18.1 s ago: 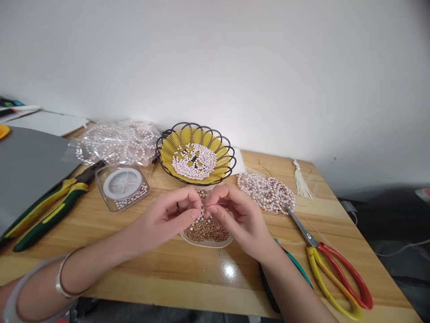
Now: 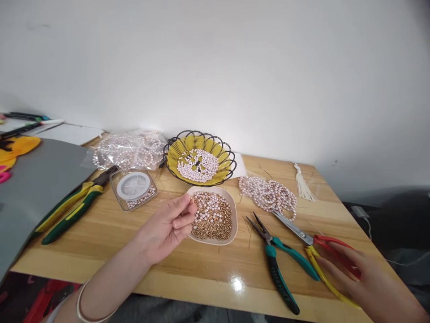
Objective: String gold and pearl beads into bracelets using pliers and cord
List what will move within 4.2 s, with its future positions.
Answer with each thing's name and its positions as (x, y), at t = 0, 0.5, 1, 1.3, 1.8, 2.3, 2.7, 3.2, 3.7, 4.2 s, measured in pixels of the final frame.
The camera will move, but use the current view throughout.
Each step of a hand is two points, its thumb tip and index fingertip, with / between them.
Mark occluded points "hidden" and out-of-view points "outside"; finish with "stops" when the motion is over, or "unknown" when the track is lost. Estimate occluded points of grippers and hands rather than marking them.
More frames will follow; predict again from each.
gold and pearl bead bracelet: (190, 209) (202, 213) (198, 214) (199, 217) (200, 220) (203, 218) (200, 223) (202, 225) stops
left hand: (198, 195)/(191, 207) (206, 203)/(198, 220) (198, 207)/(194, 222) (202, 217)/(201, 222) (203, 218)/(206, 223) (204, 217)/(205, 227) (202, 220)/(199, 230) (201, 223)/(205, 233) (198, 217)/(202, 235) (198, 228)/(214, 219)

